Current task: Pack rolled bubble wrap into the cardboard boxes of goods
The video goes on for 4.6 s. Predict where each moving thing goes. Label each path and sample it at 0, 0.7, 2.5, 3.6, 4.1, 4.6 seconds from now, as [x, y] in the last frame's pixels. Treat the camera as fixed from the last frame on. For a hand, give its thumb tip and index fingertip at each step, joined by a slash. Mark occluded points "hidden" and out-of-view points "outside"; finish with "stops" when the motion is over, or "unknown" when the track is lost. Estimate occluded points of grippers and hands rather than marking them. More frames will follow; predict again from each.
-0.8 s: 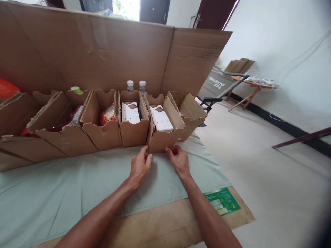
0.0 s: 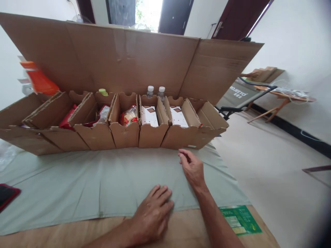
second cardboard bin with white carton: [152, 123] [152, 123] [182, 182] [139, 147] [136, 148] [136, 148]
left hand: [164, 217]/[177, 205] [162, 224]/[170, 217] [138, 200]/[132, 172] [97, 184]/[102, 162] outside outside/[30, 193]
right hand: [181, 153]/[177, 150] [173, 148]/[164, 140] [191, 221]/[195, 206] unknown

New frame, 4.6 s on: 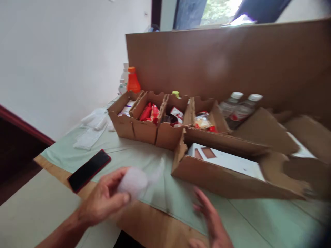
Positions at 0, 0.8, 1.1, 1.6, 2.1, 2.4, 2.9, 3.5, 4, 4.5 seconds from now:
bubble wrap strip: [136, 181] outside [217, 233] [209, 221] [202, 218] [196, 218] [170, 229] [160, 203] [157, 185] [152, 188]
left hand: [129, 192]/[136, 174] [166, 204]/[168, 209] [155, 190]/[158, 182] [180, 229]/[187, 201] [165, 214]/[172, 196] [148, 190]/[144, 182] [146, 157]/[147, 154] [136, 242]/[152, 213] [142, 201]/[146, 180] [144, 210]/[149, 200]
right hand: outside/[195, 193] outside outside/[282, 247] [186, 222]/[183, 200] outside [252, 235]/[249, 224] unknown

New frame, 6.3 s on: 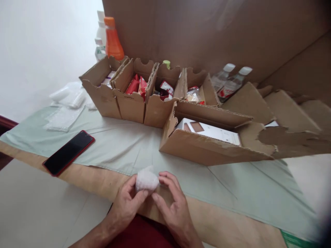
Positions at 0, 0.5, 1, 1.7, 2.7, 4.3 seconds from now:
second cardboard bin with white carton: [209, 136] [209, 136] [209, 136] [209, 136] [204, 145] [242, 159]
bubble wrap strip: [147, 180] [236, 196] [197, 112] [185, 124] [148, 131] [148, 131]
left hand: [147, 189]/[152, 180] [154, 195]/[159, 176] [153, 191]/[162, 184] [154, 190]/[162, 184] [169, 168]/[153, 138] [211, 240]/[218, 195]
right hand: [156, 193]/[156, 178] [245, 187]/[232, 176] [201, 107]/[204, 106] [182, 122]/[179, 123] [255, 189]/[252, 164] unknown

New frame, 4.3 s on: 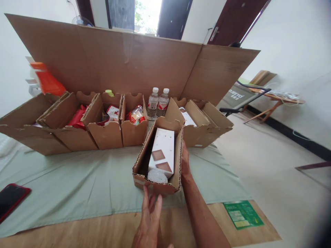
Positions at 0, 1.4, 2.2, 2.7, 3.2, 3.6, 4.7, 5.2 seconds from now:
second cardboard bin with white carton: [160, 157] [158, 111] stops
cardboard bin with red and yellow snack bag: [134, 121] [134, 121] [134, 121] [143, 153] [167, 183] [173, 151] [161, 146] [161, 146]
left hand: [168, 243]/[158, 195] [158, 198]/[163, 178] [112, 206]/[119, 198] [102, 216]/[110, 207] [129, 191]/[122, 167] [145, 186]/[138, 163] [94, 182]/[100, 169] [2, 132]/outside

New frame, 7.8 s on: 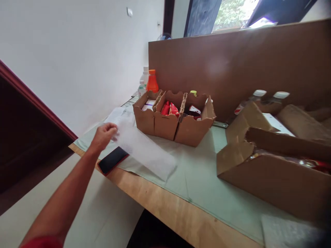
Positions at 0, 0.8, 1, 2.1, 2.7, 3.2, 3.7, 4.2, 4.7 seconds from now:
second bubble wrap strip: hidden hidden [260, 211] [256, 226] [235, 211] [244, 212] [231, 214] [228, 205] [221, 183]
third bubble wrap strip: [145, 150] [117, 129] stops

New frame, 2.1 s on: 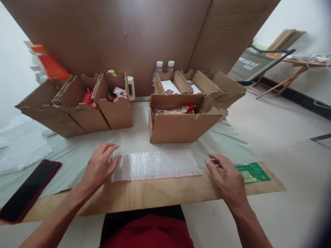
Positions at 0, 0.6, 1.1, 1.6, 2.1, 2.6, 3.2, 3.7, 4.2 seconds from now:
second bubble wrap strip: [155, 165] [153, 166] [155, 165] [146, 173] [139, 169] [138, 154] [137, 161] [137, 166] [138, 170]
left hand: [119, 155]/[120, 148] [134, 185]/[139, 168] [116, 168]/[114, 169] [127, 131]/[129, 132] [127, 211]/[132, 180] [129, 174]/[125, 153] [129, 184]/[135, 175] stops
right hand: [202, 160]/[201, 154] [192, 174]/[187, 162] [186, 155]/[187, 157] unknown

